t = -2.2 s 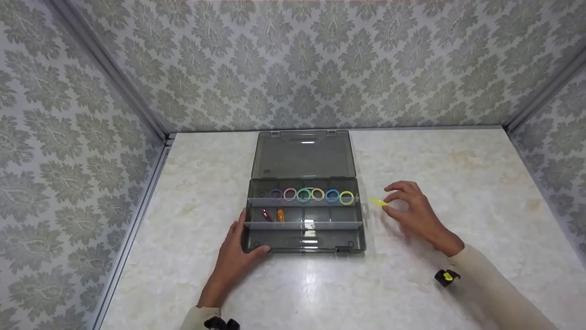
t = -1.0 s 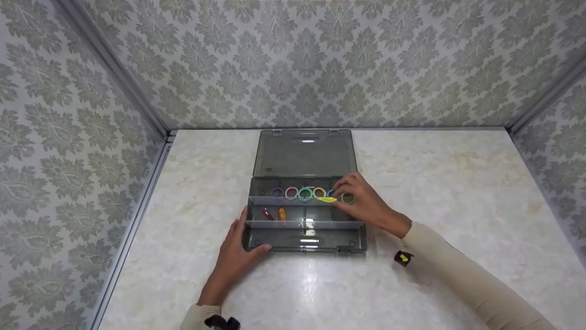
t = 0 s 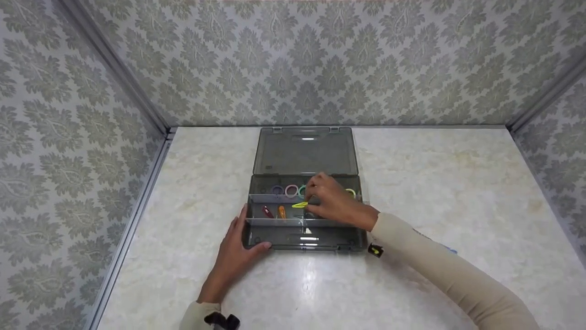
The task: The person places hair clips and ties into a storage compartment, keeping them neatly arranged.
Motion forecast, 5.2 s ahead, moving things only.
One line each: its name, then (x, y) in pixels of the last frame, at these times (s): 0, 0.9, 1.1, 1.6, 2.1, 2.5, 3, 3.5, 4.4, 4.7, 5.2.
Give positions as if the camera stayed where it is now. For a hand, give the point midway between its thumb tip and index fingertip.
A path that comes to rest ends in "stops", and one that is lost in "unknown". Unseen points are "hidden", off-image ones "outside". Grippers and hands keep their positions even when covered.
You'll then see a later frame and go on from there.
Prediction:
right hand: (301, 203) (294, 205) (292, 207) (298, 205) (318, 204) (337, 202) (360, 208) (384, 216) (399, 232) stops

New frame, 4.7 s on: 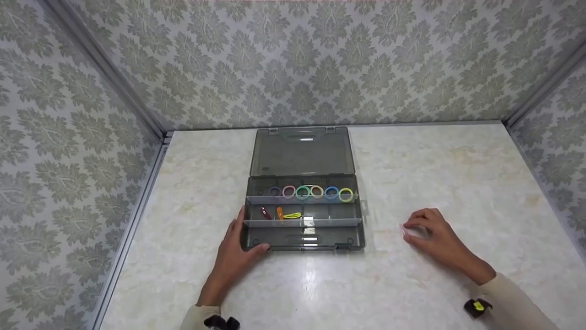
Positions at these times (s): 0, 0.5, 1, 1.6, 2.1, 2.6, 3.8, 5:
pink hair clip: (405, 230) (402, 226) (400, 216) (378, 195) (356, 192) (336, 196) (314, 205) (311, 212)
right hand: (398, 231) (399, 227) (398, 219) (377, 198) (354, 194) (334, 198) (311, 206) (329, 203)

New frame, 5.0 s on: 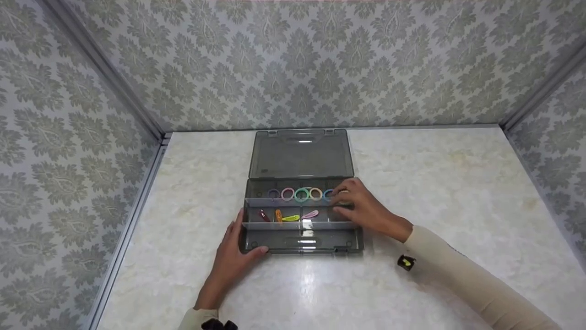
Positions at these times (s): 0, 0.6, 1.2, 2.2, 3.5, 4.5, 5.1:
blue hair clip: hidden hidden hidden (442, 248) (442, 243) (415, 223) (388, 209)
right hand: (328, 206) (362, 204) (401, 220) (439, 245) (444, 245) (419, 223) (391, 209)

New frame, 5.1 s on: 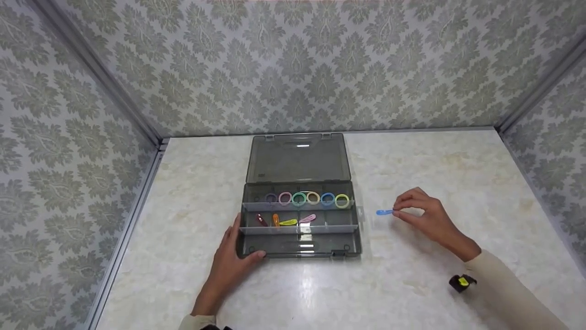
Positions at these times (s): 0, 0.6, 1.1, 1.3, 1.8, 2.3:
blue hair clip: (385, 212) (356, 212) (338, 218) (333, 219) (330, 219) (327, 220)
right hand: (388, 212) (359, 211) (340, 215) (336, 215) (331, 216) (327, 215)

